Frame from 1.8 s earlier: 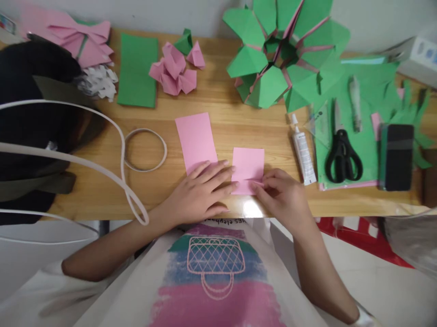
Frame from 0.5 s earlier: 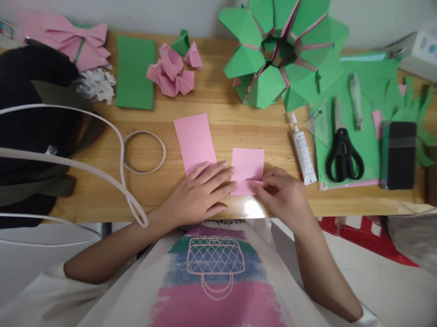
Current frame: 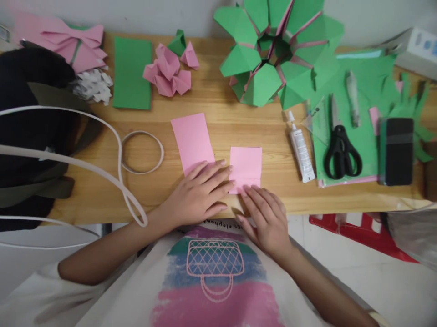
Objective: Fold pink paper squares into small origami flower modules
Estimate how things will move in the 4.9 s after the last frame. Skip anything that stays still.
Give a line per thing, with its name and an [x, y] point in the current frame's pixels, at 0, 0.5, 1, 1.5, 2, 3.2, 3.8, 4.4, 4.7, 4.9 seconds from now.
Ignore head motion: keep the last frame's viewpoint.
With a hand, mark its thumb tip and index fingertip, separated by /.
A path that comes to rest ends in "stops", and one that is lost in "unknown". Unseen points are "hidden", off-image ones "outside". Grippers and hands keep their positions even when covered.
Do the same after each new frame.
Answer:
small folded pink paper: [245, 170] [246, 171] [247, 172] [247, 172] [246, 172] [253, 176] [245, 179] stops
left hand: [227, 205]/[234, 184] [230, 205]/[235, 182] [232, 215]/[236, 194] [226, 217]/[232, 192] [228, 220]/[230, 192] [241, 203]/[241, 183] [245, 204]/[245, 188] [246, 196]/[248, 186] [241, 184]/[253, 176] [241, 188]/[245, 183]
right hand: [239, 213]/[239, 194] [235, 214]/[237, 192] [232, 215]/[235, 193] [228, 218]/[236, 191] [234, 217]/[240, 195] [263, 186]/[271, 164] [260, 196]/[254, 194] [260, 192]/[257, 192] [256, 186]/[256, 194] [257, 187]/[257, 188]

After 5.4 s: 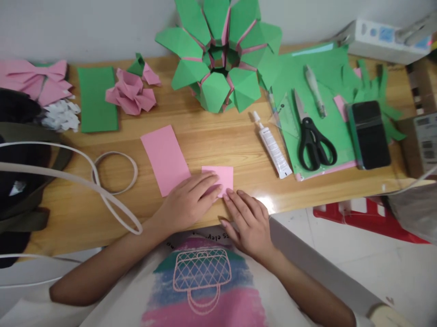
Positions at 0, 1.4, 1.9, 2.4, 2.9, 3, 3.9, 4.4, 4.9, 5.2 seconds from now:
left hand: [217, 194]/[220, 188] [214, 202]/[221, 192] [204, 212]/[210, 198] [199, 212]/[203, 200] [197, 210]/[201, 201] [196, 210]/[202, 200] [212, 198]/[210, 190] [208, 193]/[209, 192] [198, 200]/[197, 189] [204, 219]/[205, 198]
right hand: [223, 218]/[222, 195] [221, 220]/[222, 199] [221, 217]/[222, 198] [217, 219]/[216, 196] [234, 214]/[232, 199] [239, 209]/[234, 199] [224, 188]/[232, 169] [225, 189]/[219, 179] [211, 183]/[210, 185] [210, 181]/[211, 184]

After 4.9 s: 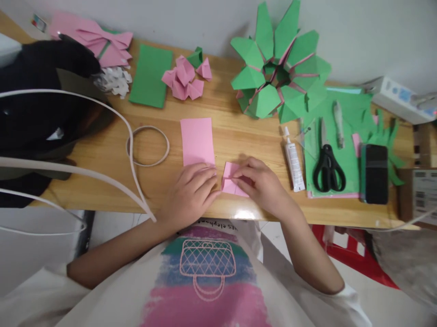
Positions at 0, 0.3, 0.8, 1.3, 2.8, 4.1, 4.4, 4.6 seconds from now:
left hand: [220, 190]/[221, 180] [218, 210]/[224, 191] [217, 207]/[220, 191] [215, 208]/[218, 193] [217, 209]/[222, 190] stops
right hand: [234, 179]/[231, 180] [233, 177]/[232, 180] [232, 176]/[235, 182] [232, 176]/[234, 182] [227, 205]/[225, 186] [230, 199]/[235, 181] [229, 198]/[236, 182] [237, 197]/[239, 180]

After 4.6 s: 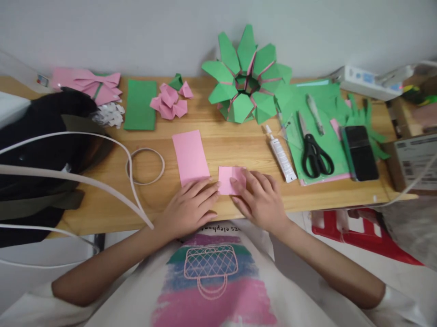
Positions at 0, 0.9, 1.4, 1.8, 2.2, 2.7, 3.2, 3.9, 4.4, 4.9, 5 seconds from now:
right hand: [235, 197]/[234, 181] [236, 179]/[239, 182] [236, 178]/[240, 182] [235, 178]/[239, 182] [235, 178]/[240, 182] [236, 178]/[241, 181] [236, 178]/[241, 181] [238, 176]/[241, 179] [223, 217]/[225, 193] [223, 217]/[227, 189] [223, 217]/[227, 188]

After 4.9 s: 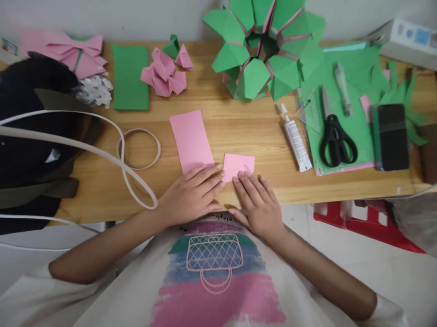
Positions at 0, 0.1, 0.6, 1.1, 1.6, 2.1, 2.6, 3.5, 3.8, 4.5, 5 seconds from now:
small folded pink paper: [238, 167] [238, 167] [239, 167] [239, 167] [238, 166] [238, 166] [237, 166] [239, 167] [239, 166] [238, 168] [239, 214]
left hand: [224, 205]/[224, 183] [223, 204]/[223, 184] [234, 210]/[233, 180] [232, 209]/[232, 181] [232, 208]/[233, 180] [234, 208]/[232, 181] [234, 207]/[232, 181] [233, 205]/[231, 180] [233, 204]/[231, 181] [216, 198]/[219, 192] [215, 198]/[222, 191]
right hand: [227, 208]/[232, 178] [227, 208]/[233, 178] [227, 207]/[232, 180] [255, 191]/[253, 177] [254, 173]/[256, 177] [253, 173]/[253, 176] [255, 168]/[259, 176] [242, 199]/[243, 175] [246, 195]/[250, 172] [247, 181]/[251, 167] [253, 219]/[240, 218]

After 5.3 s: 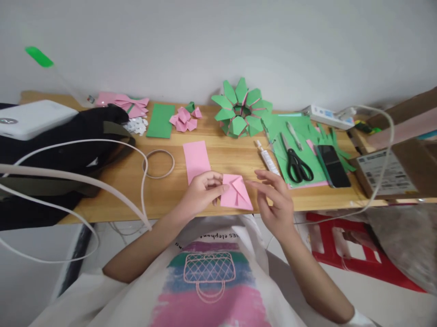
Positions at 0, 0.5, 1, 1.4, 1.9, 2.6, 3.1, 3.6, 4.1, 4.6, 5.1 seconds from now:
small folded pink paper: [236, 193] [239, 184] [236, 185] stops
left hand: [231, 187]/[225, 184] [224, 187]/[222, 178] [227, 209]/[229, 184] [225, 209]/[230, 186] [225, 207]/[229, 186] [222, 188]/[220, 189] [222, 184]/[220, 187] [221, 189]/[224, 182] [221, 198]/[231, 186] [222, 201]/[229, 186] [223, 206]/[227, 186]
right hand: [262, 195]/[246, 186] [245, 196]/[238, 190] [242, 192]/[237, 189] [242, 185]/[240, 186] stops

